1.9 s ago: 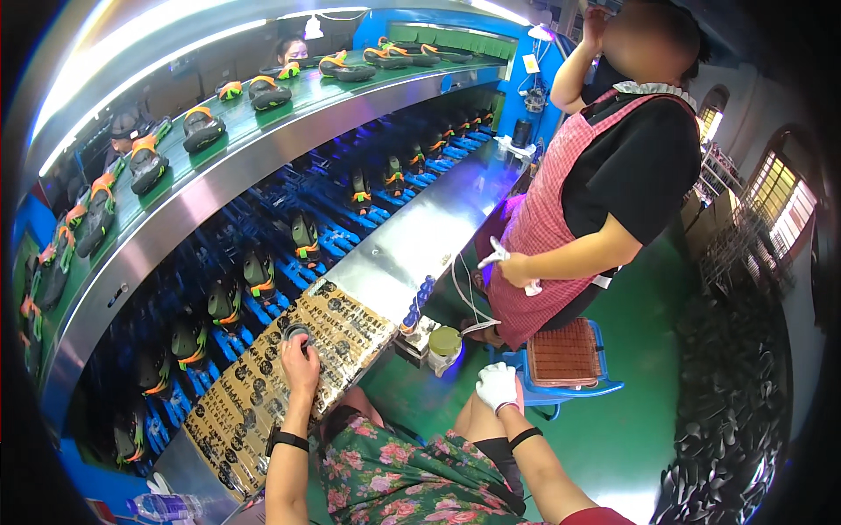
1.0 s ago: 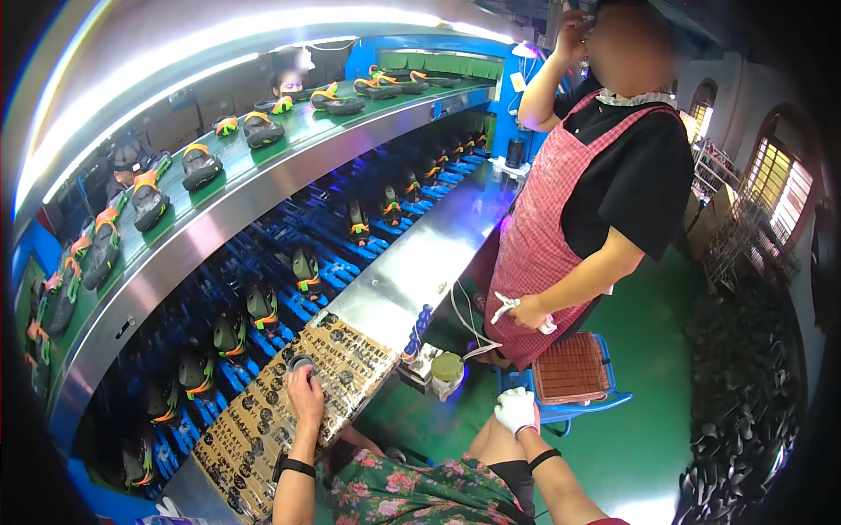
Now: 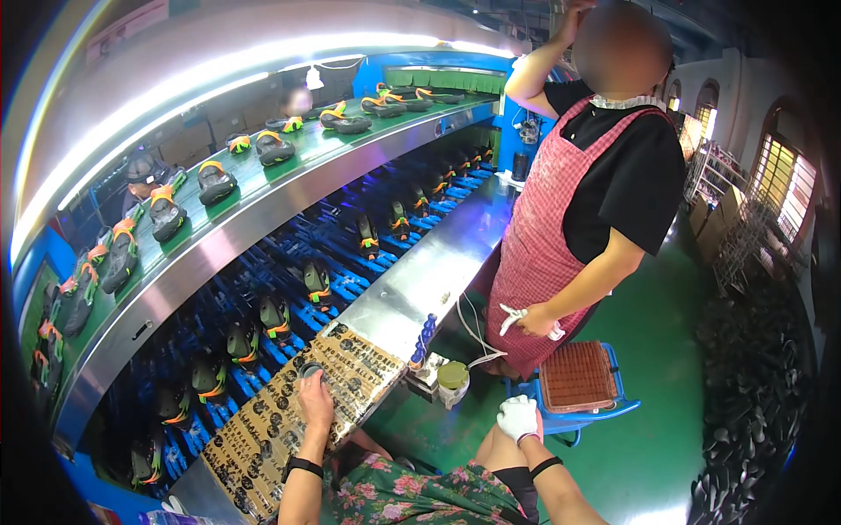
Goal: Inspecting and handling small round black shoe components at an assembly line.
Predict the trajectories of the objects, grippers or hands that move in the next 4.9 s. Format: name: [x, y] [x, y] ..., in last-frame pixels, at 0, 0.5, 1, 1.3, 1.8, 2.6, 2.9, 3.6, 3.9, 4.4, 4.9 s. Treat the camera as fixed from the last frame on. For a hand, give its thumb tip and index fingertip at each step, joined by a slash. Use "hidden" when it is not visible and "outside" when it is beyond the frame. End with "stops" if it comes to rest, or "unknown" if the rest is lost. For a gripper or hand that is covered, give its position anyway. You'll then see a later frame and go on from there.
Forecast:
right hand: [502, 415]/[506, 413] [503, 416]/[507, 413] [501, 416]/[505, 413] [502, 416]/[506, 414] [502, 417]/[506, 413] [503, 417]/[507, 414] [503, 416]/[507, 413] [503, 417]/[507, 414] [488, 414]/[490, 408] [505, 418]/[508, 414] [436, 422]/[432, 414]

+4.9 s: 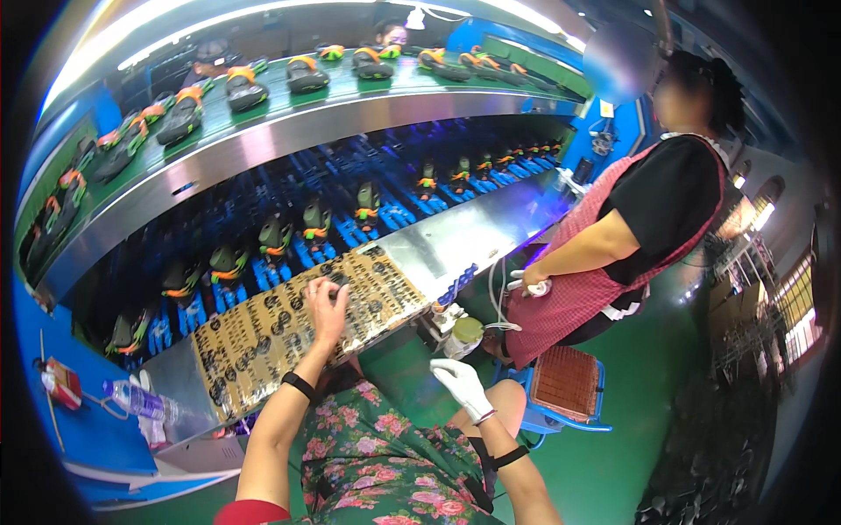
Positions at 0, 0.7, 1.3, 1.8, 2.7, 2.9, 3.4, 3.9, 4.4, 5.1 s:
small round dark grey cup: [335, 285] [394, 376] [412, 381] [432, 387] [432, 395] [431, 396] [435, 397] [430, 396] [423, 402] [417, 403]
left hand: [348, 288]/[337, 292] [405, 389]/[400, 380] [411, 399]/[408, 375] [426, 399]/[418, 352] [439, 403]/[423, 339] [439, 403]/[427, 342] [434, 403]/[436, 353] [424, 402]/[433, 367] [423, 404]/[429, 373] [416, 408]/[426, 377]
right hand: [437, 372]/[435, 363] [409, 358]/[385, 346] [434, 357]/[405, 356] [465, 361]/[422, 357] [464, 369]/[420, 365] [464, 372]/[423, 367] [461, 374]/[426, 368] [454, 369]/[422, 369] [445, 375]/[413, 374] [438, 376]/[406, 379]

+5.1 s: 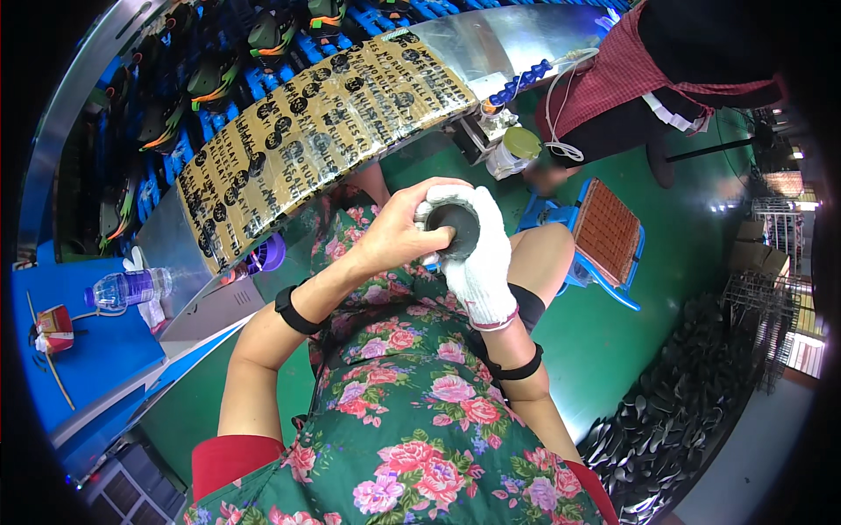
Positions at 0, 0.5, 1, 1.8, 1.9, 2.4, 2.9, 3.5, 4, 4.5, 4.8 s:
small round dark grey cup: [452, 231] [449, 233] [449, 233] [433, 238] [432, 237] [449, 229] [449, 234] [447, 235] [452, 230] [457, 219] [454, 220]
left hand: [450, 237]/[467, 194] [447, 234]/[464, 195] [448, 228]/[466, 191] [435, 238]/[450, 204] [435, 238]/[449, 204] [446, 242]/[462, 182] [450, 244]/[466, 187] [451, 242]/[457, 193] [446, 234]/[460, 186] [447, 204]/[452, 169] [446, 222]/[454, 206]
right hand: [486, 196]/[440, 195] [482, 196]/[437, 197] [460, 205]/[431, 204] [455, 208]/[426, 208] [454, 208]/[426, 208] [467, 196]/[434, 195] [471, 198]/[436, 198] [471, 198]/[435, 199] [474, 193]/[435, 195] [485, 185]/[444, 185] [482, 185]/[447, 185]

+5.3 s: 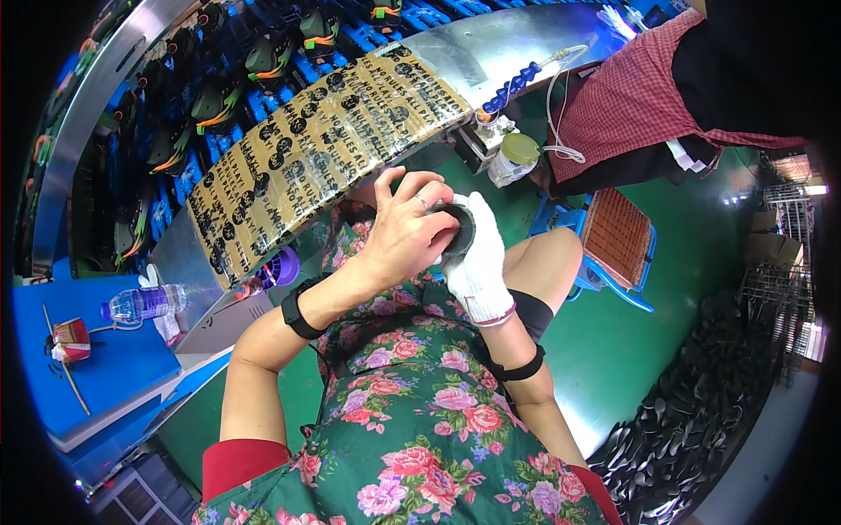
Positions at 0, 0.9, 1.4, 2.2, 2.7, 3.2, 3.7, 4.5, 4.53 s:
small round dark grey cup: [452, 230] [452, 224] [445, 223] [434, 225] [337, 110] [286, 116] [302, 112] [362, 137] [365, 137]
left hand: [447, 232]/[450, 227] [423, 185]/[419, 179] [238, 46]/[238, 52] [446, 252]/[449, 197] [340, 86]/[344, 93] [264, 104]/[306, 97] [280, 96]/[330, 72] [347, 109]/[379, 101] [350, 109]/[381, 100]
right hand: [478, 198]/[451, 197] [475, 192]/[443, 197] [464, 193]/[435, 200] [449, 201]/[430, 198] [511, 247]/[505, 237] [532, 254]/[530, 246] [523, 251]/[522, 244] stops

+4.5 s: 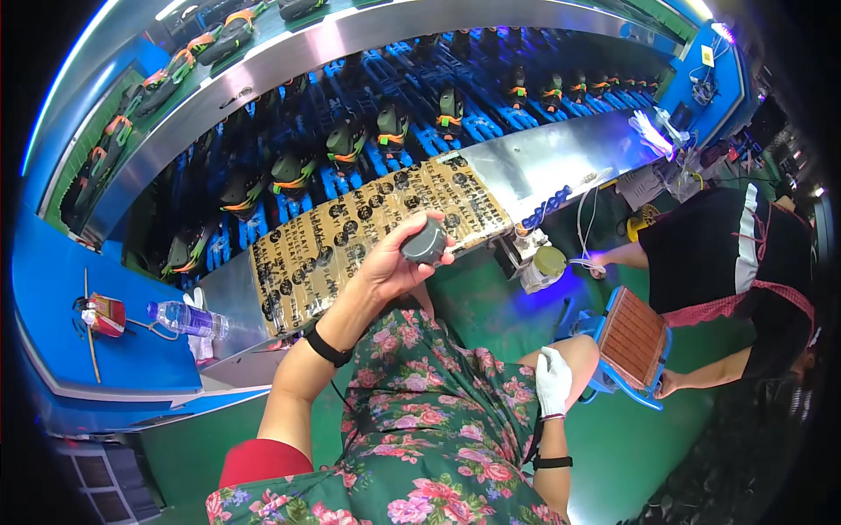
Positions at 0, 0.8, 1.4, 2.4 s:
small round dark grey cup: [423, 241] [505, 298] [522, 314] [509, 314]
left hand: [415, 216]/[440, 212] [486, 267]/[520, 264] [499, 331]/[508, 280] [487, 317]/[483, 313]
right hand: [541, 357]/[544, 350] [500, 337]/[542, 285] [488, 329]/[529, 282] [477, 331]/[514, 282]

